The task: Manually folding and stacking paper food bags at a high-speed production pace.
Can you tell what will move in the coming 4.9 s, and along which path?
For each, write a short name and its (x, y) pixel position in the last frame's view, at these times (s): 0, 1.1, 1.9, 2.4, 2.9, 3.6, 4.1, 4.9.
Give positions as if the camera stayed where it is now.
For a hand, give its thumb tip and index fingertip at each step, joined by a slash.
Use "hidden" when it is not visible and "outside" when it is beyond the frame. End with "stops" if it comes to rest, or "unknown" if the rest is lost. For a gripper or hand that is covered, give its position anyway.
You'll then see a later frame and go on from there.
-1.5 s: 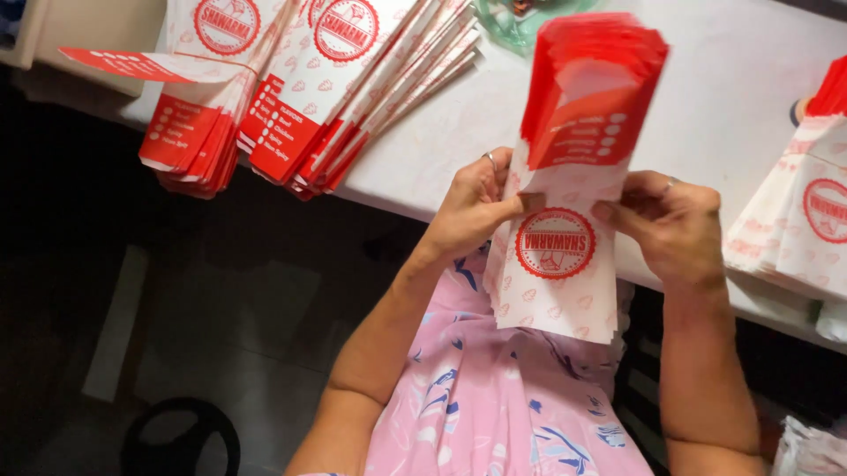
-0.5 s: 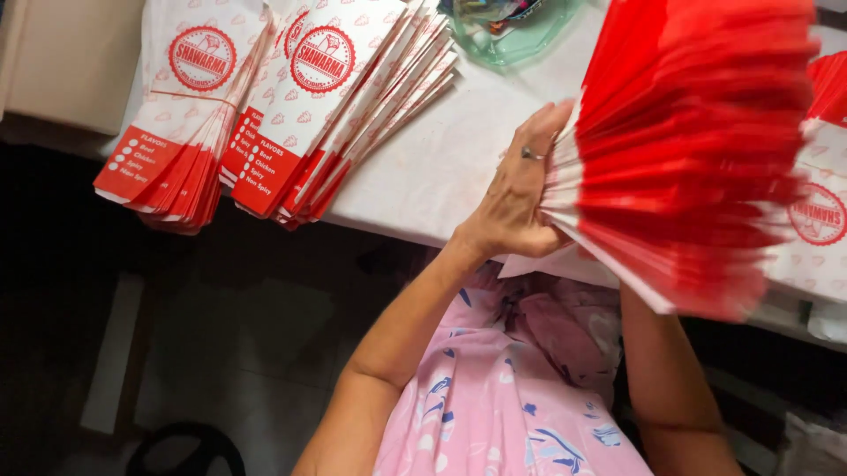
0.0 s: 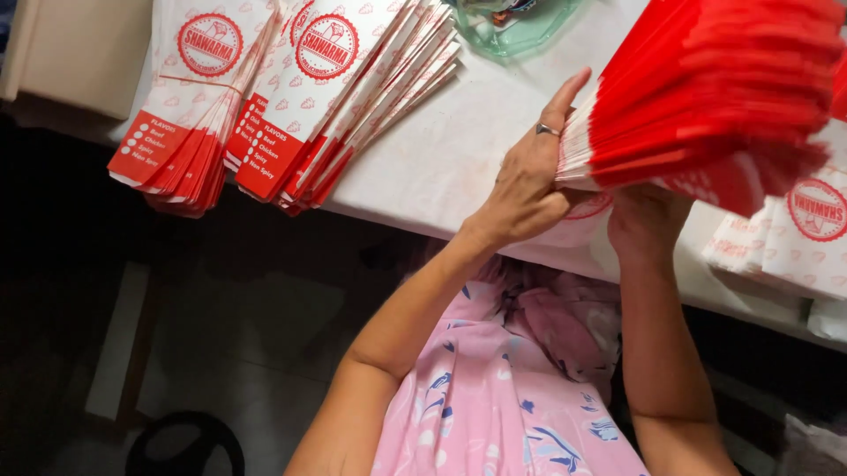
thick stack of red and white shawarma bags: (648, 139) (467, 156) (467, 150) (462, 149) (467, 153) (524, 0) (527, 2) (599, 115)
plastic bag of colorful rubber bands: (513, 20) outside outside outside outside hidden hidden (524, 32)
left hand: (570, 189)/(576, 82) (448, 170)/(436, 152) (450, 164)/(440, 149) (447, 164)/(437, 147) (455, 172)/(442, 139) outside outside (586, 106)/(590, 73)
right hand: (616, 152)/(650, 113) (498, 14)/(487, 1) outside outside outside (531, 1)/outside (568, 51)/(566, 31) (728, 126)/(750, 95)

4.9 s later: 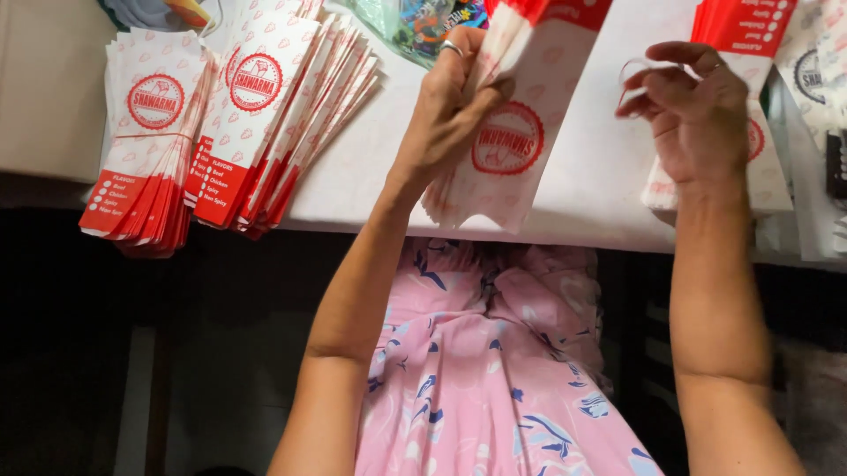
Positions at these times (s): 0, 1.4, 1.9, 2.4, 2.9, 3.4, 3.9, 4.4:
thick stack of red and white shawarma bags: (519, 93) (592, 122) (606, 132) (571, 138) (598, 161) (592, 143) (587, 212) (571, 149)
thin red rubber band: (630, 77) hidden hidden (792, 165) (779, 100) (751, 146) (690, 167) (639, 128)
left hand: (505, 86)/(500, 56) (579, 178)/(546, 58) (569, 160)/(578, 103) (564, 143)/(567, 82) (574, 174)/(652, 169) (553, 173)/(596, 164) (545, 231)/(580, 242) (527, 167)/(564, 160)
right hand: (653, 80)/(666, 47) (546, 190)/(570, 138) (574, 157)/(614, 121) (663, 194)/(796, 87) (617, 166)/(673, 41) (713, 132)/outside (697, 225)/(787, 74) (709, 125)/(769, 98)

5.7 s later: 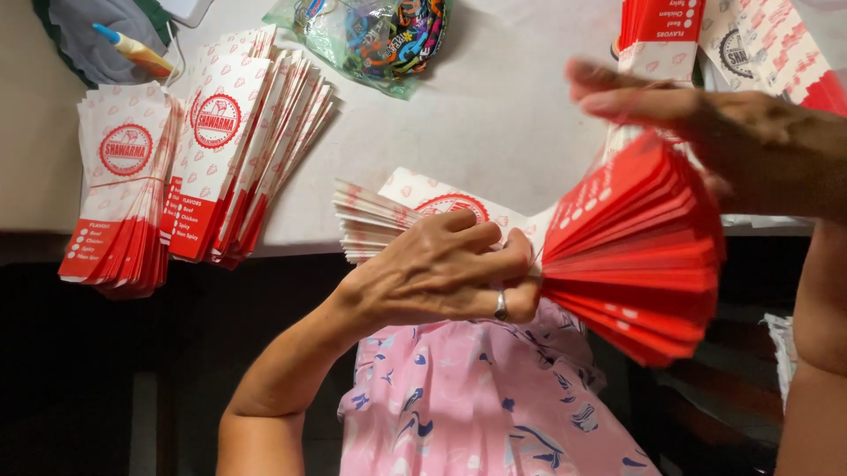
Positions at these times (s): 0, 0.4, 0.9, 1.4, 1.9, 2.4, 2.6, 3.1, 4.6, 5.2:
thick stack of red and white shawarma bags: (549, 251) (518, 153) (508, 152) (519, 165) (525, 171) (476, 170) (493, 164) (512, 163) (676, 118) (683, 88)
thin red rubber band: hidden (533, 192) (522, 167) (522, 190) (520, 181) (485, 190) (490, 185) (504, 173) hidden hidden
small bunch of nested shawarma bags: (209, 143) (209, 143) (209, 143) (209, 143) (209, 143) (209, 143) (209, 143) (209, 143) (209, 143) (234, 154)
left hand: (513, 263)/(525, 279) (482, 180)/(478, 175) (486, 154)/(455, 153) (513, 180)/(474, 177) (484, 183)/(446, 150) (466, 147)/(458, 128) (477, 138)/(475, 124) (490, 183)/(484, 163) (318, 117)/(292, 111) (266, 155)/(204, 133)
right hand: (654, 178)/(626, 118) (596, 233)/(571, 216) (578, 169)/(588, 163) (528, 187)/(540, 159) (541, 181)/(593, 107) (512, 187)/(538, 121) (506, 176)/(520, 133) (524, 156)/(519, 142) (663, 141)/(668, 163) (509, 194)/(507, 164)

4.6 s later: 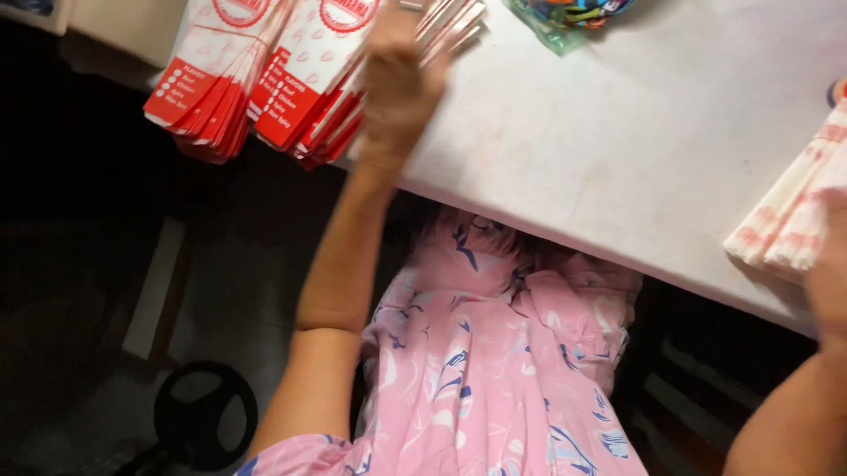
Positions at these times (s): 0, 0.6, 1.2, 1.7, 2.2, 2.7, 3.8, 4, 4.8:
thick stack of red and white shawarma bags: (814, 185) (836, 153) stops
small bunch of nested shawarma bags: (322, 46) (350, 42) (586, 167) (574, 188) (525, 185) (333, 149) (379, 192) (309, 171) (477, 217)
single shawarma paper bag: hidden hidden hidden hidden (650, 186) (632, 143) (632, 143) hidden hidden
single shawarma paper bag: hidden hidden hidden hidden hidden hidden (574, 186) (578, 161) (578, 143)
left hand: (455, 35)/(437, 17) (381, 57)/(329, 3) (552, 197)/(555, 155) (530, 222)/(528, 169) (486, 212)/(485, 162) (294, 201)/(260, 147) (335, 222)/(318, 169) (273, 226)/(234, 173) (429, 240)/(424, 182)
right hand: (796, 205)/(782, 228) (614, 201)/(630, 169) (659, 186)/(674, 174) (654, 190)/(666, 179) (639, 190)/(650, 180) (700, 194)/(713, 172) (672, 172)/(681, 180) (691, 182)/(691, 172) (594, 203)/(595, 187)

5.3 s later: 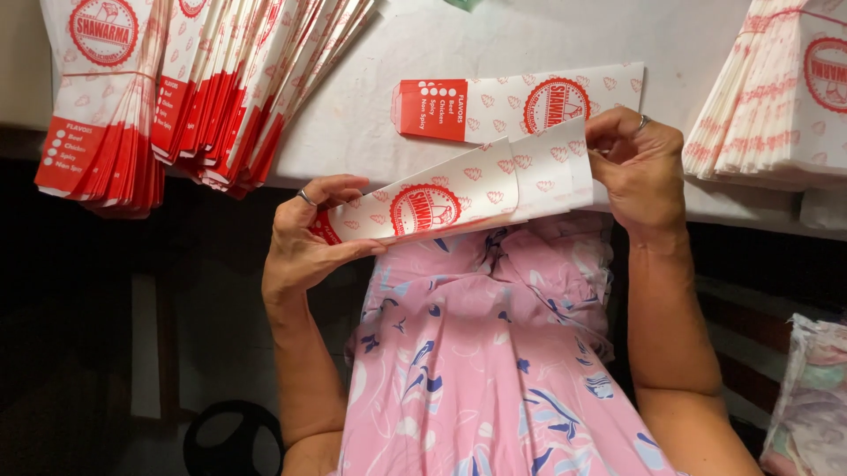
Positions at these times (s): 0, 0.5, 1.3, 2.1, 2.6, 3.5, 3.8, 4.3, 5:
small bunch of nested shawarma bags: (421, 212) (434, 210) (433, 203) (408, 195) (437, 188) (284, 192) (417, 190) (456, 198) (326, 201)
single shawarma paper bag: (543, 172) (550, 167) (557, 169) (531, 85) (520, 69) stops
left hand: (388, 246)/(363, 184) (413, 260)/(387, 173) (415, 255)/(394, 187) (379, 247)/(350, 186) (409, 242)/(384, 180) (293, 243)/(243, 199) (392, 244)/(366, 177) (445, 242)/(417, 168) (323, 254)/(279, 196)
right hand: (562, 149)/(575, 140) (571, 130)/(584, 126) (586, 147)/(592, 136) (601, 115)/(599, 89) (541, 155)/(545, 125) (640, 102)/(641, 101) (618, 124)/(619, 102) (559, 154)/(562, 137) (642, 105)/(639, 105)

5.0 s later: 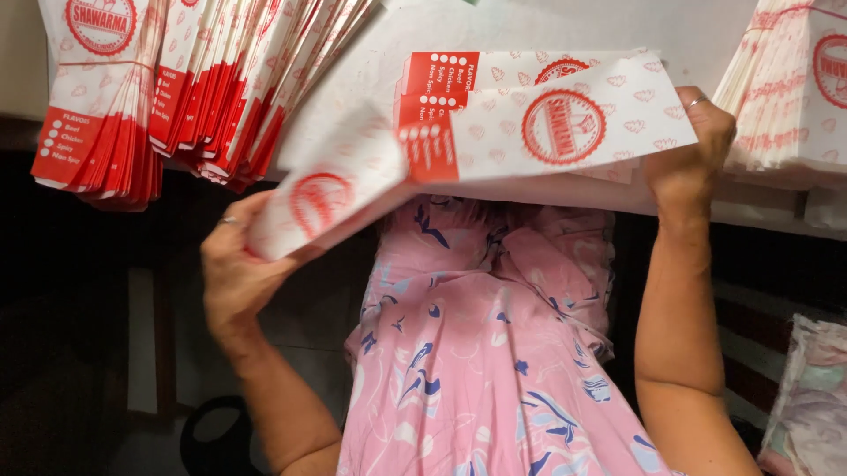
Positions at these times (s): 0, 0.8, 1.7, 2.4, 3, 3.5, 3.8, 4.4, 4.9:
small bunch of nested shawarma bags: (324, 201) (436, 208) (256, 209) (352, 210) (410, 117) (540, 125) (530, 125) (530, 112) (539, 119)
single shawarma paper bag: (543, 132) (516, 107) hidden hidden hidden hidden hidden hidden hidden
single shawarma paper bag: hidden (549, 167) (552, 131) hidden hidden hidden hidden hidden hidden
single shawarma paper bag: hidden hidden (327, 129) (520, 150) (552, 122) hidden hidden hidden hidden
left hand: (322, 254)/(277, 196) (419, 252)/(395, 181) (242, 263)/(197, 230) (339, 259)/(312, 197) (377, 207)/(351, 88) (519, 185)/(532, 65) (470, 170)/(536, 34) (525, 157)/(518, 55) (522, 138)/(514, 71)
right hand: (644, 106)/(640, 106) (556, 162)/(556, 155) (666, 103)/(668, 96) (628, 100)/(624, 136) (709, 128)/(708, 92) (656, 128)/(690, 69) (578, 202)/(564, 67) (545, 147)/(544, 66) (571, 140)/(595, 76)

